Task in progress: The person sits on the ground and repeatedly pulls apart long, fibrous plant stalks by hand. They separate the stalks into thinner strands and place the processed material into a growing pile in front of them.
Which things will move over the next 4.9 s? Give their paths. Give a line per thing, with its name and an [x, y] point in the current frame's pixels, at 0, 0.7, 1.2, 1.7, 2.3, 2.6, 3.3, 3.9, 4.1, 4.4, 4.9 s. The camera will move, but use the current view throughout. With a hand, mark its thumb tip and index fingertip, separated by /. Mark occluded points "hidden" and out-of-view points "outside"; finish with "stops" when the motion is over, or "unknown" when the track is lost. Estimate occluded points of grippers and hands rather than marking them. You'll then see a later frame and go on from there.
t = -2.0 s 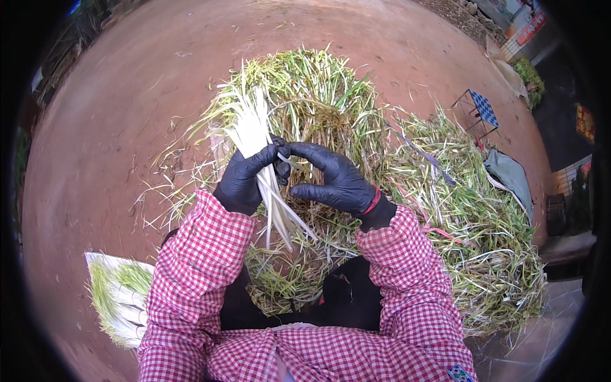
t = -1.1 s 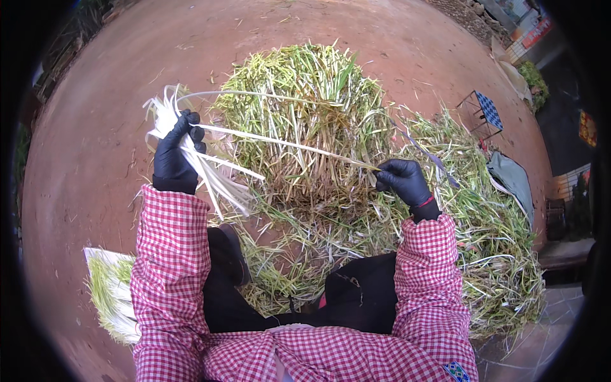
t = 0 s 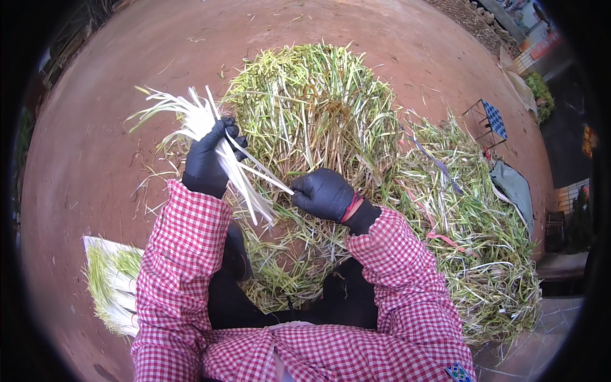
bunch of peeled white stalks: [218, 145] [139, 139] [250, 158] [276, 150] [247, 148] [263, 151] [277, 165] [194, 152] [203, 146] [161, 138] [183, 137]
stalk with brown sheath: hidden [326, 166] [346, 177] [300, 172] [283, 161] [291, 168] [289, 182] [227, 141] [232, 133] [182, 106] hidden
left hand: [214, 118]/[224, 116] [115, 123]/[120, 111] [264, 154]/[266, 142] [298, 151]/[293, 148] [276, 143]/[269, 139] [289, 154]/[286, 150] [299, 166]/[300, 171] [184, 109]/[194, 111] [190, 109]/[200, 104] [133, 110]/[139, 98] [157, 103]/[174, 93]
right hand: [298, 203]/[299, 200] [323, 173]/[328, 169] [346, 176]/[345, 169] [322, 235]/[331, 227] [347, 204]/[351, 198] [312, 187]/[306, 177] [385, 116]/[373, 117] [363, 209]/[367, 199] [346, 166]/[354, 146] [333, 139]/[346, 128] [360, 170]/[358, 166]

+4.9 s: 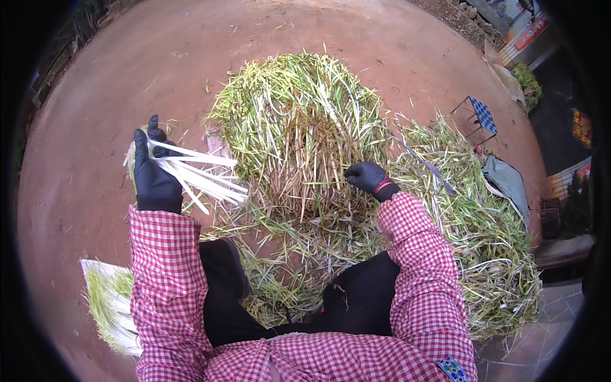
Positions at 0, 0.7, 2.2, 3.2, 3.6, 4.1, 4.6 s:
bunch of peeled white stalks: [170, 165] [235, 157] [302, 170] [220, 161] [255, 163] [235, 156] [277, 166]
thin pale stalk: hidden [393, 148] [339, 166] [296, 163] [294, 164] [268, 161] hidden
left hand: [140, 132]/[156, 120] [238, 130]/[244, 117] [324, 163]/[318, 156] [219, 129]/[223, 125] [254, 134]/[258, 129] [225, 122]/[233, 120] [295, 148]/[293, 143]
right hand: [351, 182]/[349, 178] [403, 139]/[401, 130] [350, 174]/[349, 170] [389, 205]/[382, 207] [341, 194]/[333, 180] [355, 164]/[351, 168] [369, 165]/[369, 156]

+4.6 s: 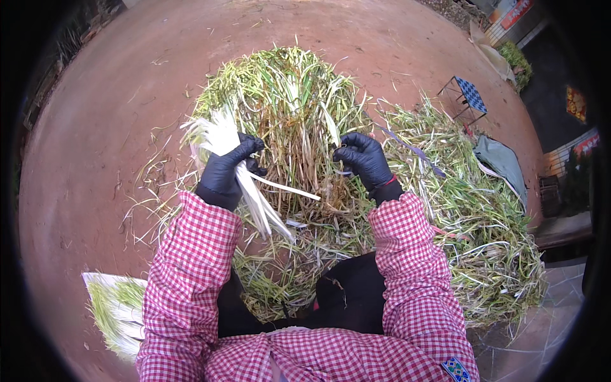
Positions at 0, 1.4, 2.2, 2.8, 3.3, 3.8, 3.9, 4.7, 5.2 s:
bunch of peeled white stalks: [237, 162] [278, 173] [228, 167] [231, 151] [239, 140] [199, 164] [174, 164] [178, 170] [178, 173]
pale stalk with withered leaves: [337, 143] [312, 149] [262, 167] hidden hidden hidden hidden hidden hidden
left hand: [252, 143]/[252, 138] [299, 173]/[294, 151] [228, 139]/[239, 138] [220, 128]/[226, 115] [234, 125]/[234, 118] [179, 121]/[190, 137] [155, 119]/[167, 140] [158, 127]/[168, 149] [164, 131]/[173, 152]
right hand: [338, 152]/[338, 143] [317, 153]/[314, 144] [299, 188]/[289, 148] [283, 153]/[273, 143] [339, 95]/[323, 81] [273, 155]/[267, 162] [297, 136]/[297, 138] [319, 128]/[322, 126] [304, 147]/[313, 144]

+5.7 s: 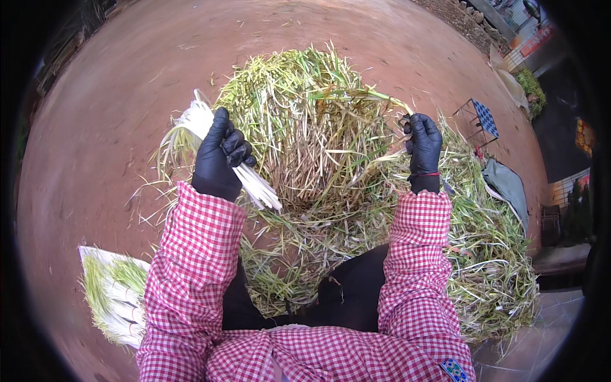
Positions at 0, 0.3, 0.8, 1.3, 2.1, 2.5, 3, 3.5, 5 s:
bunch of peeled white stalks: [227, 158] [253, 160] [288, 153] [276, 152] [285, 159] [268, 161] [212, 158] [237, 156] [254, 151]
stalk with green leaves: [409, 115] [378, 148] [349, 160] [311, 150] [342, 150] [365, 139] [272, 162] [264, 164] hidden
left hand: [222, 110]/[225, 132] [251, 113]/[252, 138] [316, 145]/[308, 143] [298, 133]/[296, 133] [315, 162]/[309, 157] [294, 166]/[292, 153] [208, 127]/[218, 125] [241, 126]/[248, 123] [238, 104]/[250, 109]
right hand: [400, 123]/[395, 123] [386, 150]/[379, 143] [354, 180]/[350, 160] [367, 166]/[362, 168] [342, 161]/[338, 160] [364, 139]/[361, 137] [351, 198]/[339, 193] [292, 180]/[291, 165] [291, 195]/[283, 196]

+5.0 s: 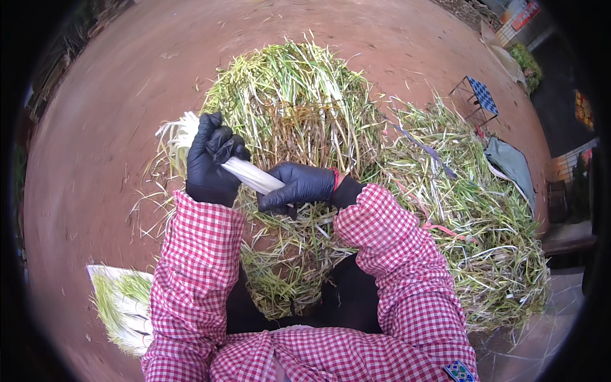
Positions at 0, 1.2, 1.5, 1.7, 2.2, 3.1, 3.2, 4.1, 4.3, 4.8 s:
bunch of peeled white stalks: [225, 160] [240, 162] [242, 166] [244, 169] [251, 153] [281, 165] [275, 163] [237, 160] [228, 163] [134, 158]
thick stalk with green leaves: hidden [394, 116] [429, 115] [379, 123] [290, 153] [300, 152] [307, 156] [270, 163] hidden hidden
left hand: [202, 115]/[214, 119] [230, 118]/[240, 127] [229, 120]/[246, 125] [232, 121]/[246, 126] [281, 140]/[279, 128] [303, 145]/[306, 140] [290, 141]/[296, 139] [244, 132]/[254, 127] [222, 128]/[233, 132] [102, 144]/[106, 127]
right hand: [271, 202]/[266, 202] [400, 122]/[386, 108] [425, 136]/[412, 99] [366, 158]/[358, 130] [316, 190]/[310, 167] [348, 133]/[336, 129] [369, 129]/[353, 132] [294, 193]/[291, 191] [284, 208]/[280, 193] [302, 157]/[308, 153]

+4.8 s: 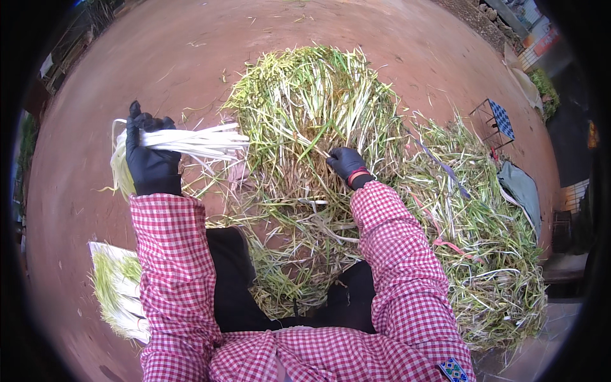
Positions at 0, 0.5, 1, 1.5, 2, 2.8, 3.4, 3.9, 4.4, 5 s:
bunch of peeled white stalks: [162, 140] [197, 149] [276, 151] [324, 162] [300, 151] [291, 150] [311, 162] [204, 142] [203, 151] [243, 170]
stalk with brown leaves: [325, 155] [402, 115] [381, 141] [354, 163] [340, 140] [339, 141] [330, 156] [228, 123] [234, 152] hidden
left hand: [130, 121]/[136, 104] [175, 112]/[187, 97] [287, 119]/[296, 117] [349, 158]/[342, 148] [314, 126]/[306, 122] [300, 121]/[290, 117] [328, 139]/[331, 137] [183, 100]/[191, 94] [192, 111]/[209, 105] [259, 156]/[262, 144]
right hand: [327, 161]/[333, 158] [398, 131]/[395, 124] [378, 163]/[375, 145] [359, 176]/[356, 176] [396, 160]/[391, 166] [397, 179]/[400, 172] [337, 176]/[333, 171] [360, 173]/[370, 166] [349, 195]/[357, 189] [340, 173]/[336, 173]

